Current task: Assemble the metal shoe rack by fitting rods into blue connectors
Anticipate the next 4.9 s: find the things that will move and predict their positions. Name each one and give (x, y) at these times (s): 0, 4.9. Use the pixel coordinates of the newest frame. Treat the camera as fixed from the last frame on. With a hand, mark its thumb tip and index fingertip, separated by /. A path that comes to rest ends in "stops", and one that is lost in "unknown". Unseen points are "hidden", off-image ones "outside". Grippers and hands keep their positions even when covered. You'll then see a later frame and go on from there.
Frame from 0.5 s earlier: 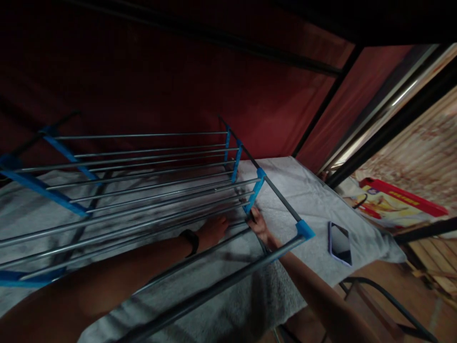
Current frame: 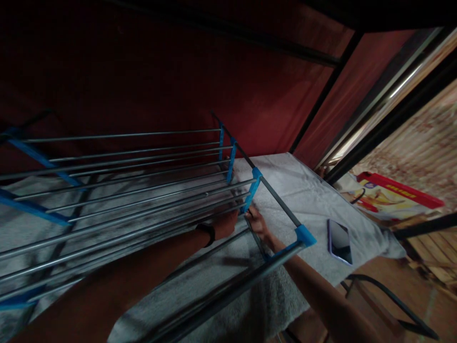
metal shoe rack with blue connectors: (154, 205) (170, 219)
left hand: (234, 224)/(242, 219) (35, 312)/(38, 300)

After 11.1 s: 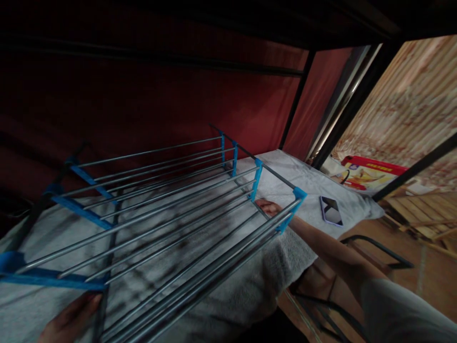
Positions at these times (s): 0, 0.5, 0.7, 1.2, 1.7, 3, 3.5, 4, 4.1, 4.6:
metal shoe rack with blue connectors: hidden (196, 216) (199, 214) (193, 216) (175, 213) hidden (181, 228) stops
silver metal rod: (200, 259) (200, 259) (200, 259) (203, 272) (209, 290) (221, 285) (222, 285) (217, 290) stops

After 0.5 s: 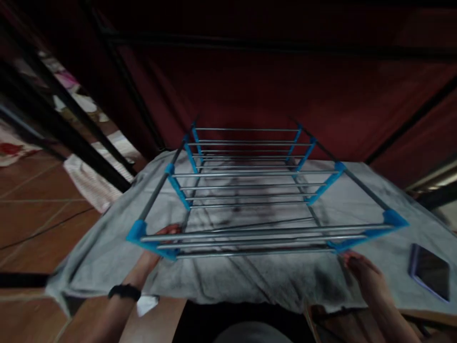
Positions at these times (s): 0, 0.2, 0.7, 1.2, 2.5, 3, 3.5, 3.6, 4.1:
metal shoe rack with blue connectors: (253, 191) (256, 190) (252, 190) (242, 180) hidden (251, 191) stops
silver metal rod: (253, 225) (253, 225) (249, 234) (250, 249) (258, 253) (259, 253) (255, 254) stops
left hand: (180, 233)/(178, 228) (176, 236)/(174, 233) (159, 255)/(161, 252) (228, 273)/(236, 262) (243, 260)/(246, 248) (224, 260)/(227, 247) (216, 257)/(217, 246) (215, 257)/(216, 247) (214, 260)/(222, 246)
right hand: (347, 256)/(347, 256) (322, 271)/(318, 267) (274, 233)/(265, 227) (316, 272)/(308, 261) unknown

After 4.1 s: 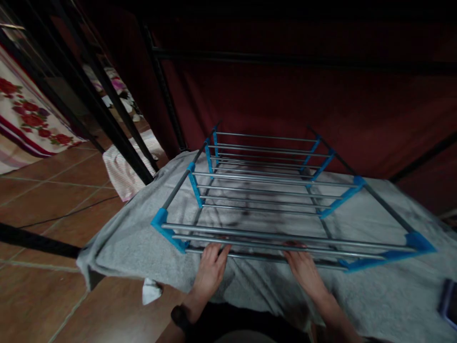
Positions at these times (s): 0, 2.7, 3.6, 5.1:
silver metal rod: (261, 259) (258, 250) (261, 257) (264, 258)
left hand: (221, 258)/(230, 246) (227, 250)/(230, 242) (234, 253)/(239, 245) (184, 252)/(176, 239)
right hand: (285, 253)/(279, 252) (306, 254)/(296, 248) (284, 260)/(275, 251) (255, 254)/(251, 249)

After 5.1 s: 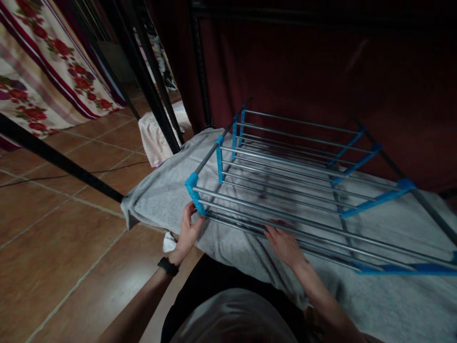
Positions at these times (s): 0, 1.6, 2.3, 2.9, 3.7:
silver metal rod: (275, 238) (281, 247) (279, 246) (279, 243) (281, 243)
right hand: (267, 233)/(263, 228) (256, 231)/(253, 232) (257, 229)/(255, 231) stops

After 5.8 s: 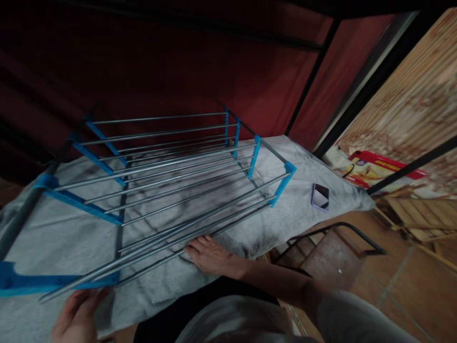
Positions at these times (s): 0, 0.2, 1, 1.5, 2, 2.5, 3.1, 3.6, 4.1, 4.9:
metal shoe rack with blue connectors: hidden (183, 183) (193, 180) (194, 179) (194, 179) (194, 180) (194, 180) (181, 181) (182, 176) (184, 175)
right hand: (192, 259)/(187, 255) (189, 251)/(185, 252) (175, 260)/(165, 263) (137, 280)/(124, 281) (137, 279)/(124, 280) (135, 280)/(126, 280) (180, 259)/(169, 255) (226, 243)/(215, 239) (276, 212)/(275, 201) (272, 209)/(270, 204)

